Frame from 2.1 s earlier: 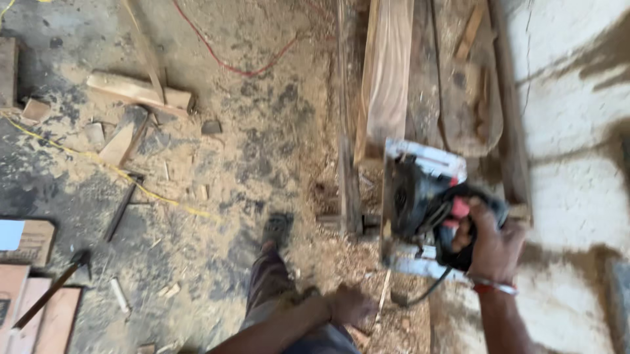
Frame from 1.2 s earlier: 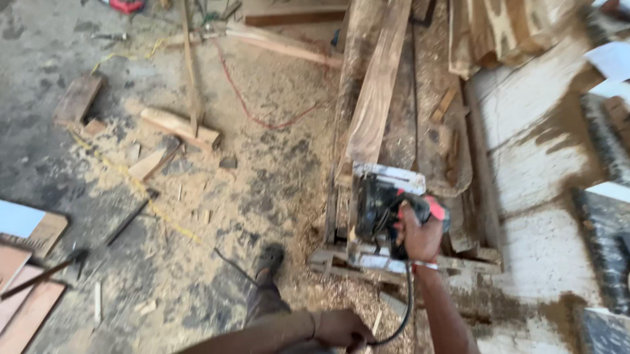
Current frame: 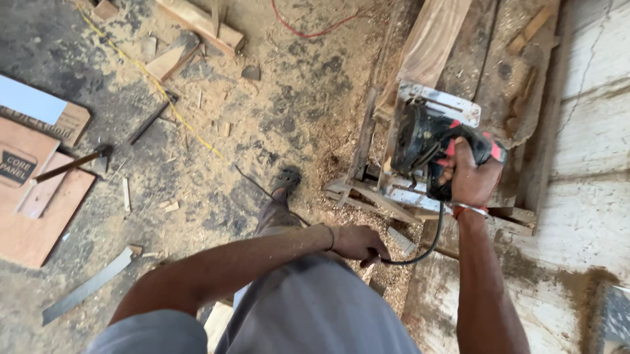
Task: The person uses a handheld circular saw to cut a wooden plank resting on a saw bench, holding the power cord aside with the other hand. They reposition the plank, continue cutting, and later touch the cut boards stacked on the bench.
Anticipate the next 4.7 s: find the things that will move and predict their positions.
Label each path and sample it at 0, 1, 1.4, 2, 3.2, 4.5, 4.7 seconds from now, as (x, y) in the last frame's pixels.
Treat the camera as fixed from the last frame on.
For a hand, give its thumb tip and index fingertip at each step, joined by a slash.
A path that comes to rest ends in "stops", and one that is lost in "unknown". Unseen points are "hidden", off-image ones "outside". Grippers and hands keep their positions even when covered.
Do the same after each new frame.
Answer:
black and red circular saw: (435, 148) (438, 137) (438, 135) (438, 133) (440, 129) (439, 123) (440, 122)
black power cord: (418, 258) (424, 250) (424, 247) (423, 246) (425, 241) (426, 235) (425, 234)
left hand: (371, 260)/(385, 267) (382, 254)/(384, 258) (380, 252)/(387, 257) (380, 251)/(387, 255) (380, 247)/(387, 251) (381, 243)/(388, 247) (381, 241)/(388, 246)
right hand: (461, 140)/(457, 146) (467, 127)/(462, 142) (467, 125)/(463, 142) (468, 124)/(463, 140) (471, 119)/(468, 138) (472, 113)/(470, 129) (472, 112)/(471, 129)

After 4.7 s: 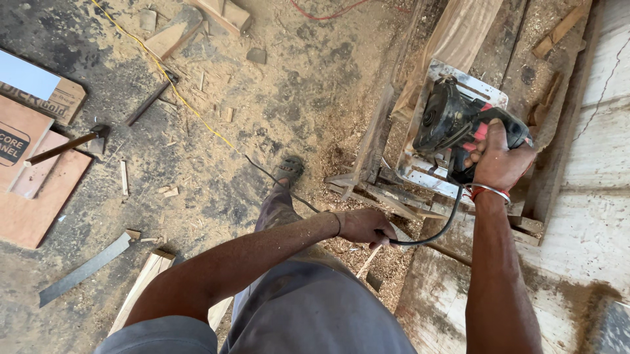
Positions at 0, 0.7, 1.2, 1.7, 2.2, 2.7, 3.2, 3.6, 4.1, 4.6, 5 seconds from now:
black and red circular saw: (458, 128) (459, 124) (461, 121) (461, 117) stops
black power cord: (431, 239) (432, 235) (434, 233) (435, 230) (436, 227) (438, 226) (437, 225) stops
right hand: (494, 120)/(490, 137) (494, 116)/(490, 134) (496, 113)/(490, 133) (499, 108)/(490, 127) (499, 106)/(492, 125) stops

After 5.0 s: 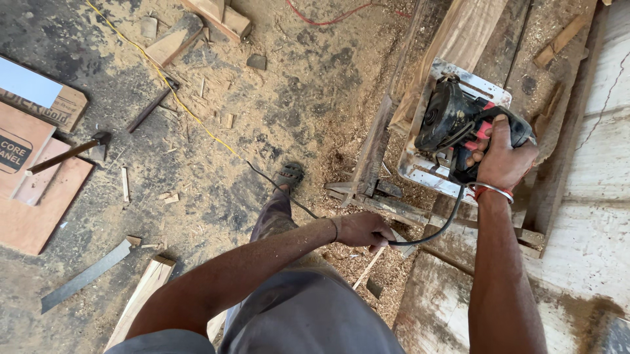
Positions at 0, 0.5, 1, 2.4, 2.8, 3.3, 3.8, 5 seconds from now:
black and red circular saw: (462, 125) (461, 125) (459, 136) (446, 178) (444, 175) (449, 171) (450, 171) (453, 166)
black power cord: (431, 237) (431, 238) (427, 242) (393, 277) (392, 278) (396, 273) (397, 271) (398, 264)
left hand: (386, 245)/(393, 250) (386, 246)/(389, 251) (376, 249)/(384, 254) (334, 261)/(346, 272) (349, 263)/(351, 268) (349, 256)/(350, 261) (346, 254)/(346, 260) (349, 250)/(355, 256)
right hand: (501, 116)/(493, 136) (501, 117)/(494, 137) (490, 126)/(484, 134) (473, 178)/(463, 185) (475, 176)/(465, 186) (485, 175)/(473, 188) (485, 175)/(474, 190) (489, 169)/(478, 185)

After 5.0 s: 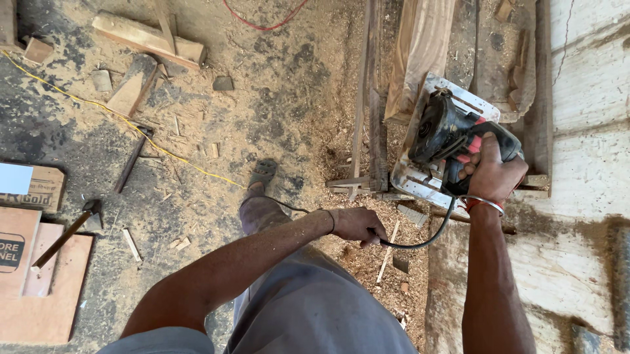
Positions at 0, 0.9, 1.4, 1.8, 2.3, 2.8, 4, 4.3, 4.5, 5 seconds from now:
black and red circular saw: (454, 140) (456, 136) (456, 134) (456, 131) (457, 129) (458, 126) (460, 120) stops
black power cord: (426, 243) (428, 241) (428, 238) (428, 237) (428, 236) (430, 234) (433, 226) (434, 224) stops
left hand: (377, 243)/(384, 247) (378, 241)/(384, 245) (379, 240)/(384, 243) (379, 239)/(385, 242) (381, 238)/(386, 242) (380, 237)/(388, 241) (383, 232)/(389, 235) stops
right hand: (488, 134)/(482, 151) (489, 128)/(483, 148) (490, 126)/(481, 144) (490, 124)/(482, 142) (490, 121)/(484, 139) (492, 119)/(485, 136) (496, 111)/(490, 128) (495, 111)/(491, 129) (495, 110)/(488, 126) (498, 105)/(488, 118)

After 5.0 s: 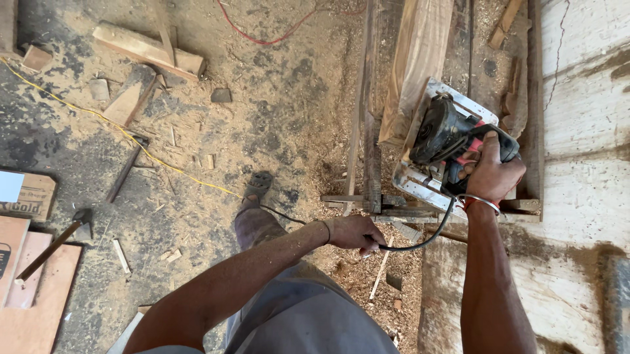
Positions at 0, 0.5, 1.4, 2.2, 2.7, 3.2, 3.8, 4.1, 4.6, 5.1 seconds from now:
black and red circular saw: (454, 144) (454, 144) (456, 144) (461, 279) (427, 346) (304, 255) (181, 142) (169, 139) (193, 150) (187, 138)
black power cord: (426, 243) (424, 241) (420, 239) (389, 313) (357, 349) (264, 262) (124, 211) (90, 149) stops
left hand: (374, 249)/(383, 254) (374, 247)/(382, 252) (371, 245)/(380, 249) (340, 295)/(347, 293) (324, 318)/(328, 317) (185, 210)/(188, 210) (100, 199)/(94, 190) (177, 184)/(176, 178) (195, 191)/(195, 185) (257, 158)/(261, 151)
right hand: (490, 133)/(480, 144) (490, 131)/(482, 143) (488, 130)/(481, 148) (491, 260)/(478, 262) (452, 314)/(440, 314) (357, 236)/(351, 240) (234, 143)/(221, 148) (210, 143)/(203, 148) (230, 169)/(224, 168) (295, 151)/(285, 155)

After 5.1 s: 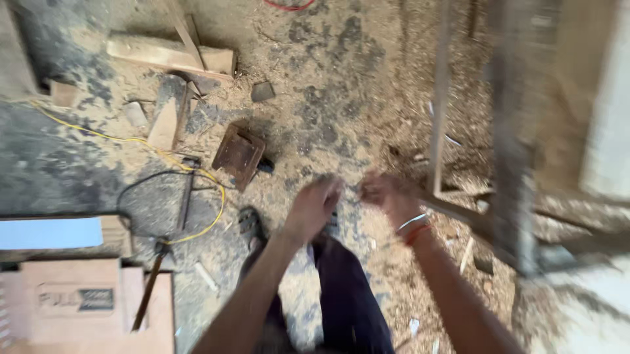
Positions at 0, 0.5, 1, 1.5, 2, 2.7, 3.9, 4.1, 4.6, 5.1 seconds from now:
long wooden plank: (596, 93) (578, 51) outside outside (546, 38) (475, 129) (288, 104) (296, 76) (350, 24) outside
left hand: (337, 193)/(340, 182) (491, 120)/(494, 106) (548, 41)/outside (552, 40)/(572, 7) (496, 125)/(457, 71) (475, 133)/(443, 156) (246, 120)/(244, 129) (232, 115)/(230, 123) (193, 83)/(190, 124) (192, 103)/(186, 132)
right hand: (381, 175)/(365, 176) (515, 149)/(603, 128) (486, 155)/(572, 129) (472, 170)/(550, 143) (429, 255)/(505, 236) (418, 267)/(409, 262) (343, 224)/(334, 216) (411, 237)/(408, 229) (479, 89)/(482, 82) outside

